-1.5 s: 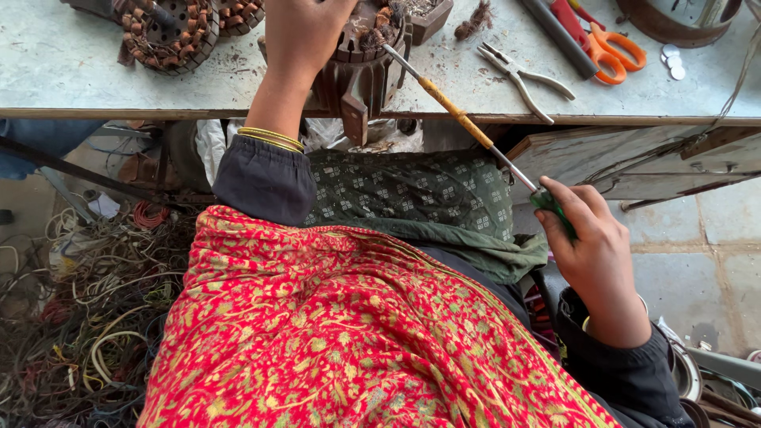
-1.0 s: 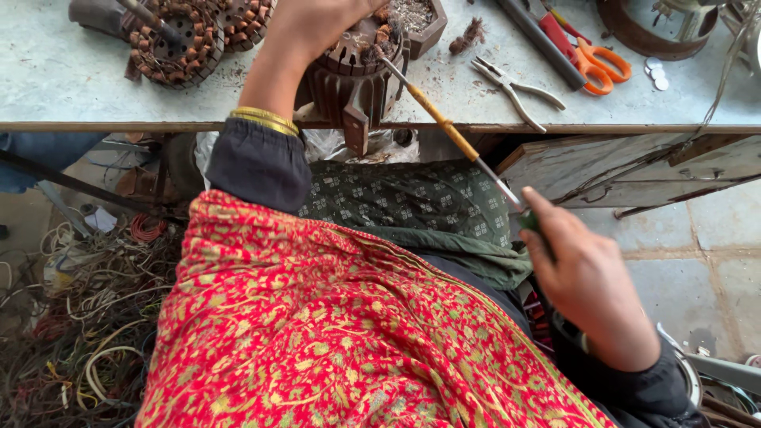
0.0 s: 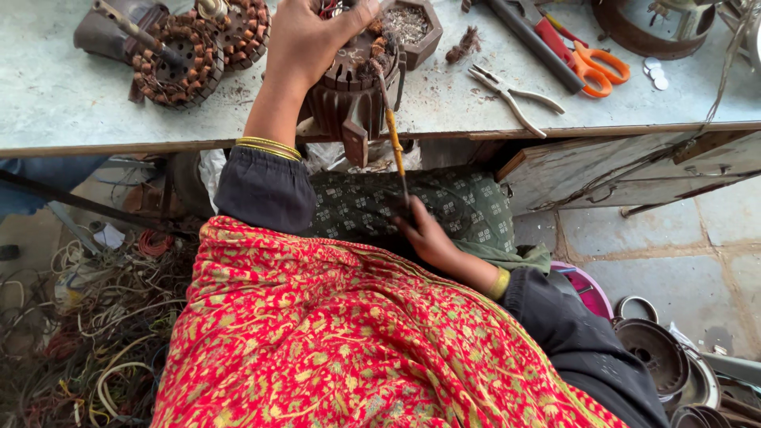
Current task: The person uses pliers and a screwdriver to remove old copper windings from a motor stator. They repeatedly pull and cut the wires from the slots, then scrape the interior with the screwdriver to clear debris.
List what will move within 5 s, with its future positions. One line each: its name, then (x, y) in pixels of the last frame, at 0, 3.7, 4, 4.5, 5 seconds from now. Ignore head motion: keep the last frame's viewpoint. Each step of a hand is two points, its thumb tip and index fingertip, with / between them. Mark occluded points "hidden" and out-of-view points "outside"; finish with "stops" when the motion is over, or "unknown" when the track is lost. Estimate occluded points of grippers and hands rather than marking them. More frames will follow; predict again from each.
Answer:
long screwdriver with green handle and yellow sleeve: (398, 160) (462, 133) (454, 138) (397, 156) (463, 151)
left hand: (374, 17)/outside outside outside outside outside
right hand: (397, 221)/(401, 207) (511, 208)/(511, 164) (499, 216)/(501, 175) (409, 238)/(396, 217) (509, 232)/(505, 179)

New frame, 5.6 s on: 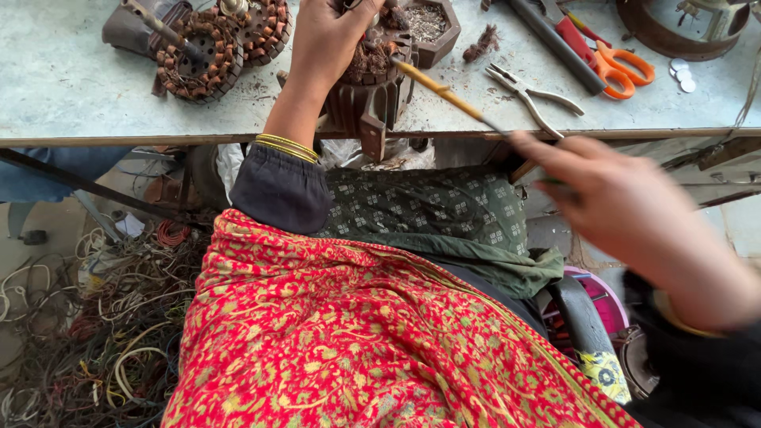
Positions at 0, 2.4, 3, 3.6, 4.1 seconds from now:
long screwdriver with green handle and yellow sleeve: (487, 121) (486, 146) stops
motor stator in finned housing with red leads: (369, 77) (359, 64) stops
left hand: outside/(372, 10) (362, 2)/outside (355, 47)/(333, 12) (332, 44)/(328, 35) (313, 51)/(308, 43)
right hand: (536, 188)/(511, 133) (495, 223)/(503, 180) stops

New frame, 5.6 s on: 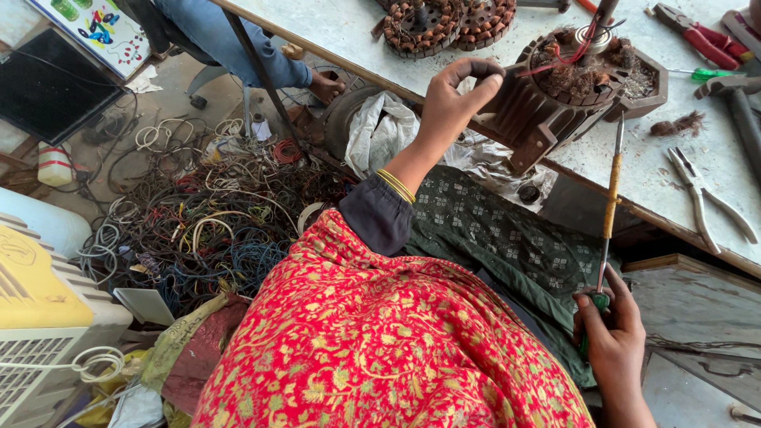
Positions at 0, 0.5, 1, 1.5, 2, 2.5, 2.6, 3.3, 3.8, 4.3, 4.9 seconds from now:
long screwdriver with green handle and yellow sleeve: (608, 228) (606, 229) (605, 232) (601, 228) (600, 226) (600, 228) (596, 227) (598, 222) (616, 216) (730, 231) (712, 213)
silver long-nose pliers: (700, 193) (700, 193) (700, 193) (700, 193) (700, 193) (700, 193) (700, 193) (700, 193) (700, 193) (700, 193) (665, 194)
left hand: (498, 82)/(500, 78) (469, 86)/(475, 88) (439, 91)/(450, 65) (440, 91)/(443, 44) (427, 98)/(430, 47) (452, 100)/(450, 69) (453, 104)/(452, 81) (415, 98)/(413, 98) (471, 163)/(447, 91) (488, 178)/(465, 92) (517, 130)/(497, 60)
right hand: (583, 300)/(607, 266) (581, 301)/(605, 266) (581, 302)/(606, 269) (578, 299)/(604, 266) (577, 293)/(601, 263) (578, 290)/(600, 262) (576, 291)/(598, 262) (569, 292)/(595, 264) (580, 294)/(610, 265) (707, 308)/(741, 281) (705, 239)/(715, 216)

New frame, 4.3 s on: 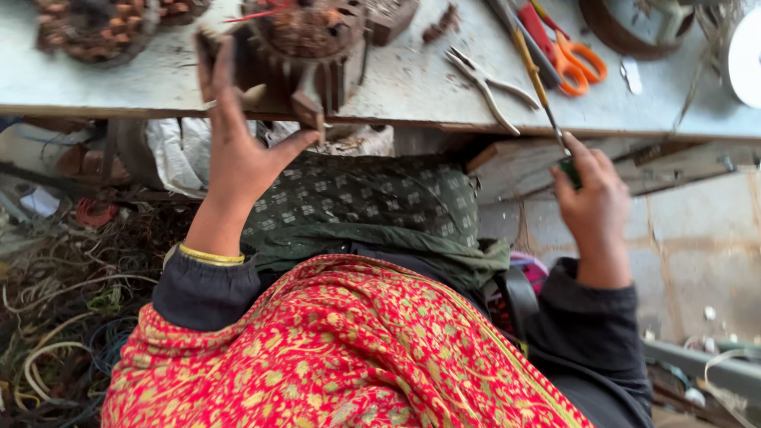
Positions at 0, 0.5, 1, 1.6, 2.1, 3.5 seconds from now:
long screwdriver with green handle and yellow sleeve: (543, 97) (525, 85) (534, 77) stops
left hand: (321, 141)/(232, 56) (316, 78)/(240, 1) unknown
right hand: (553, 169)/(567, 135) (531, 108)/(530, 83) (512, 109)/(504, 88) (525, 112)/(517, 98) (535, 96)/(546, 67) (430, 198)/(423, 192)

